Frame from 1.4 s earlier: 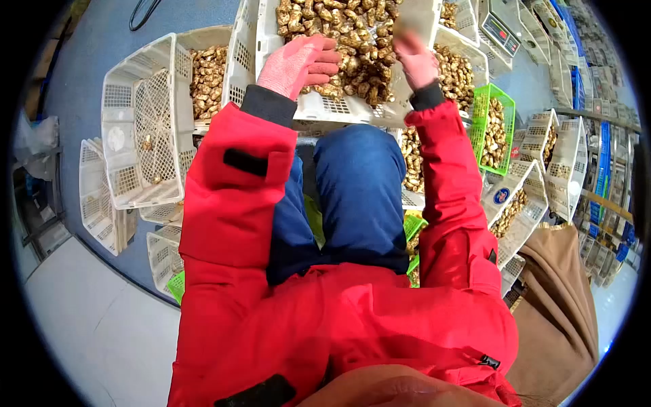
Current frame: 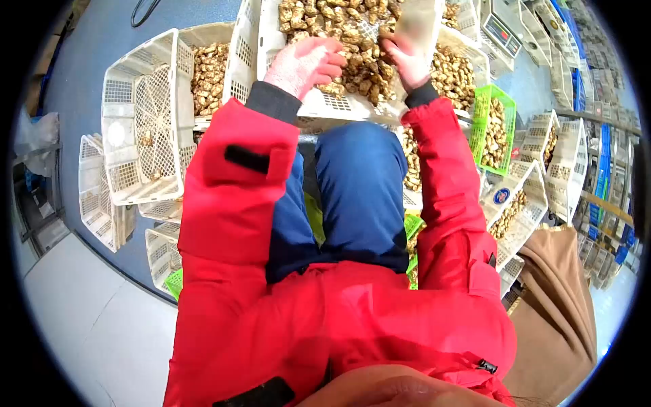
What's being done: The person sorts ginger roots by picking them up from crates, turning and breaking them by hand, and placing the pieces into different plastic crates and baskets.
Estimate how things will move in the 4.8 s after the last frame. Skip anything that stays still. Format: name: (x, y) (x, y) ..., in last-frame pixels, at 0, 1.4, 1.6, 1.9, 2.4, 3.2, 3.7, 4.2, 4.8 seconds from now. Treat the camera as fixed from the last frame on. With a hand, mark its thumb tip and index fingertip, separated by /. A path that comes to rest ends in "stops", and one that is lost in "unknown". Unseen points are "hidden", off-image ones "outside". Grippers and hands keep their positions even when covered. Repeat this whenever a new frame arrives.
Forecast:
tan ginger piece: (388, 43) (463, 132) (520, 201) hidden hidden hidden hidden hidden hidden
tan ginger piece: hidden hidden hidden hidden (336, 6) (389, 48) (361, 30) (460, 112) hidden
left hand: (326, 44)/(344, 47) (317, 40)/(327, 41) (318, 43)/(329, 43) (332, 49)/(340, 51) (326, 41)/(332, 41) (313, 40)/(324, 38) (316, 34)/(325, 35) (300, 31)/(308, 28) (293, 21)/(303, 20)
right hand: (388, 44)/(383, 35) (479, 135)/(475, 122) (510, 187)/(508, 183) (489, 115)/(481, 104) (340, 11)/outside (392, 54)/(392, 44) (373, 35)/(367, 22) (456, 120)/(457, 107) (326, 37)/(326, 24)

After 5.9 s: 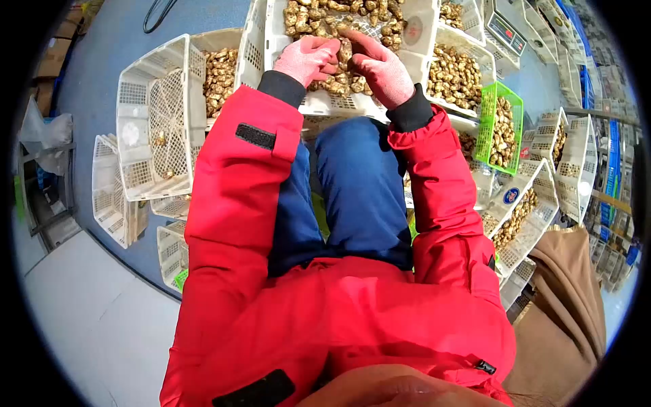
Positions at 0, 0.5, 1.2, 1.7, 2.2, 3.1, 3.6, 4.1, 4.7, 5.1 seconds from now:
slender ginger piece: (345, 51) (332, 45) (336, 36) (336, 48) (337, 48) hidden hidden hidden hidden hidden
tan ginger piece: hidden hidden hidden hidden hidden hidden (356, 23) (467, 99) hidden hidden
tan ginger piece: hidden hidden hidden hidden hidden hidden hidden hidden (346, 24) (373, 46)
left hand: (331, 44)/(334, 43) (317, 40)/(325, 39) (319, 30)/(327, 26) (292, 7)/(326, 2) (289, 6)/(334, 8) (256, 19)/(274, 15) (271, 21)/(288, 18) (268, 20)/(288, 16) (261, 16)/(283, 12) (274, 20)/(293, 18)
right hand: (359, 59)/(347, 35) (373, 62)/(369, 41) (355, 40)/(355, 27) (355, 51)/(353, 23) (362, 46)/(353, 33) (325, 25)/(341, 20) (380, 22)/(368, 20) (453, 101)/(464, 86) (343, 18)/(344, 14) (393, 43)/(383, 28)

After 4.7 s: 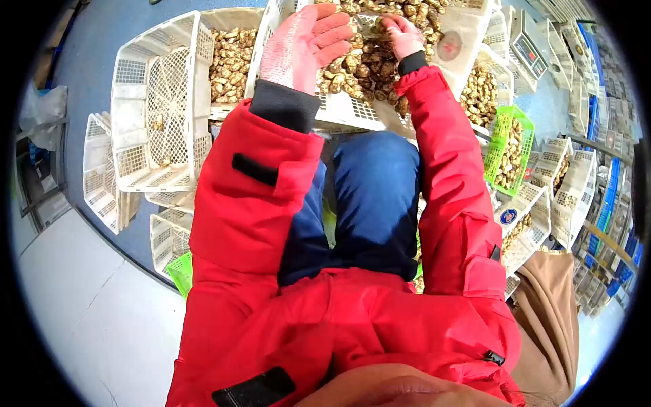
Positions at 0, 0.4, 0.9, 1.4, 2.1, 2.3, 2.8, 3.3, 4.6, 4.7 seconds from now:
tan ginger piece: (384, 26) (420, 66) hidden hidden hidden hidden hidden hidden hidden hidden
large knobby ginger piece: hidden hidden hidden (397, 61) (222, 42) (168, 127) (213, 192) hidden hidden hidden
thick ginger piece: hidden hidden hidden hidden hidden (339, 42) (371, 56) (368, 48) (370, 56) (367, 57)
left hand: (306, 11)/(329, 9) (320, 18)/(340, 18) (333, 20)/(349, 23) (356, 43)/(367, 40) (192, 34)/(211, 21) (153, 117)/(156, 114) (205, 179)/(205, 174) (364, 62)/(362, 60) (345, 43)/(349, 33) (339, 45)/(344, 36)
right hand: (383, 20)/(383, 15) (444, 71)/(432, 47) (403, 50)/(404, 33) (416, 67)/(404, 49) (365, 47)/(367, 32) (346, 50)/(344, 31) (392, 65)/(379, 34) (402, 56)/(390, 33) (388, 76)/(389, 56) (384, 77)/(385, 58)

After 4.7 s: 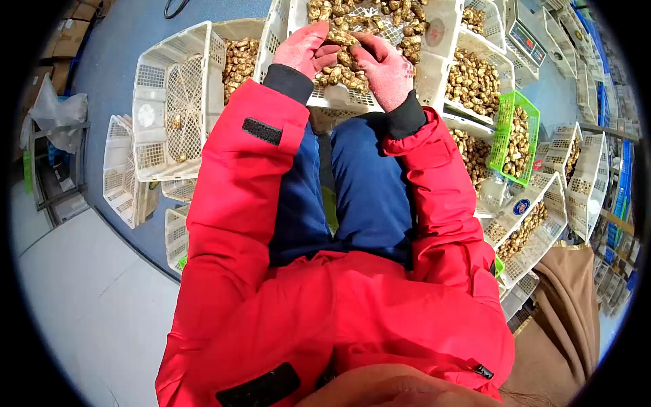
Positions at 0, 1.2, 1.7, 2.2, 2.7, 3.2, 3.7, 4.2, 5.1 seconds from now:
thick ginger piece: (342, 38) (343, 43) (352, 46) (342, 49) (343, 50) (343, 46) (352, 40) (345, 43) (350, 44)
left hand: (317, 31)/(324, 25) (319, 33)/(326, 26) (339, 32)/(343, 26) (333, 29)/(333, 24) (340, 36)/(340, 27) (335, 29)/(338, 21) (347, 35)/(341, 20) (331, 35)/(340, 18) (345, 38)/(346, 23)
right hand: (356, 51)/(358, 36) (350, 59)/(354, 36) (370, 59)/(361, 39) (356, 59)/(355, 39) (348, 61)/(346, 55) (348, 57)/(343, 56) (354, 56)/(363, 46) (352, 62)/(359, 56) (350, 59)/(355, 31)

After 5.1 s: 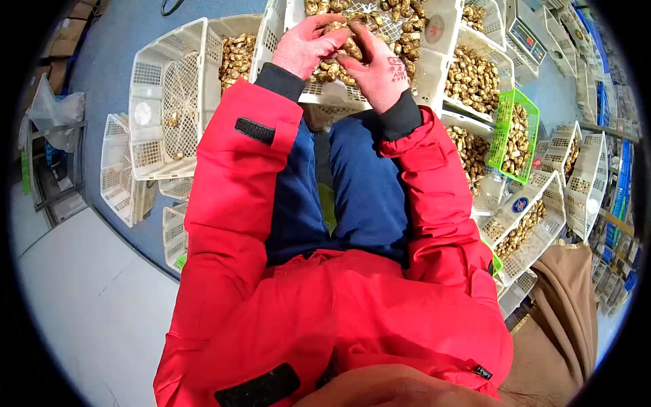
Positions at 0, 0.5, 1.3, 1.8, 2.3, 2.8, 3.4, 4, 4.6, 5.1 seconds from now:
thick ginger piece: (348, 41) (471, 109) hidden hidden hidden hidden hidden hidden hidden hidden
small ginger piece: hidden hidden (372, 34) (413, 53) (507, 115) hidden hidden hidden hidden hidden
small ginger piece: hidden hidden hidden hidden hidden (342, 50) (418, 56) (463, 109) hidden hidden
left hand: (342, 34)/(343, 19) (295, 18)/(302, 13) (294, 11)/(307, 8) (293, 15)/(303, 12) (289, 14)/(301, 8) (285, 11)/(298, 6) (294, 16)/(304, 11) (292, 14)/(301, 12) (279, 12)/(290, 8) (314, 27)/(325, 23)
right hand: (347, 56)/(353, 27) (463, 111)/(470, 104) (381, 46)/(373, 25) (428, 68)/(422, 53) (512, 130)/(507, 116) (350, 50)/(354, 42) (433, 59)/(414, 44) (474, 110)/(466, 96) (385, 47)/(380, 37) (379, 40)/(368, 21)

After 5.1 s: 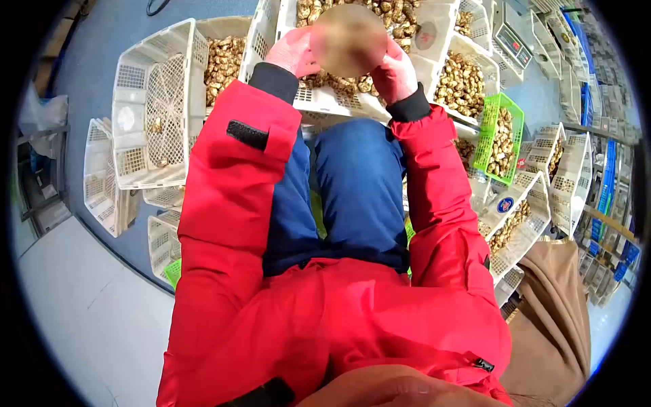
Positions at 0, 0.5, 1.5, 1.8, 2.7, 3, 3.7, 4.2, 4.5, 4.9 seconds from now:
white perforated plastic crate: (159, 106) (159, 106) (159, 106) (159, 106) (159, 106) (159, 106) (162, 99) (168, 88) (171, 89) (161, 97)
thick tapered ginger piece: hidden hidden (319, 47) (318, 24) (304, 46) (213, 62) hidden hidden hidden hidden
tan ginger piece: hidden hidden hidden hidden hidden hidden hidden (428, 77) (464, 158) hidden
left hand: (311, 32)/(321, 28) (317, 33)/(320, 24) (208, 141)/(210, 133) (309, 42)/(307, 22) (283, 23)/(308, 21) (189, 54)/(215, 41) (208, 153)/(212, 138) (207, 132)/(189, 124) (178, 149)/(174, 137) (152, 125)/(142, 118)
right hand: (379, 49)/(367, 28) (329, 49)/(334, 25) (334, 47)/(322, 44) (344, 43)/(323, 30) (349, 60)/(338, 38) (374, 44)/(366, 32) (337, 42)/(327, 29) (436, 94)/(428, 64) (462, 154)/(468, 142) (352, 53)/(343, 38)

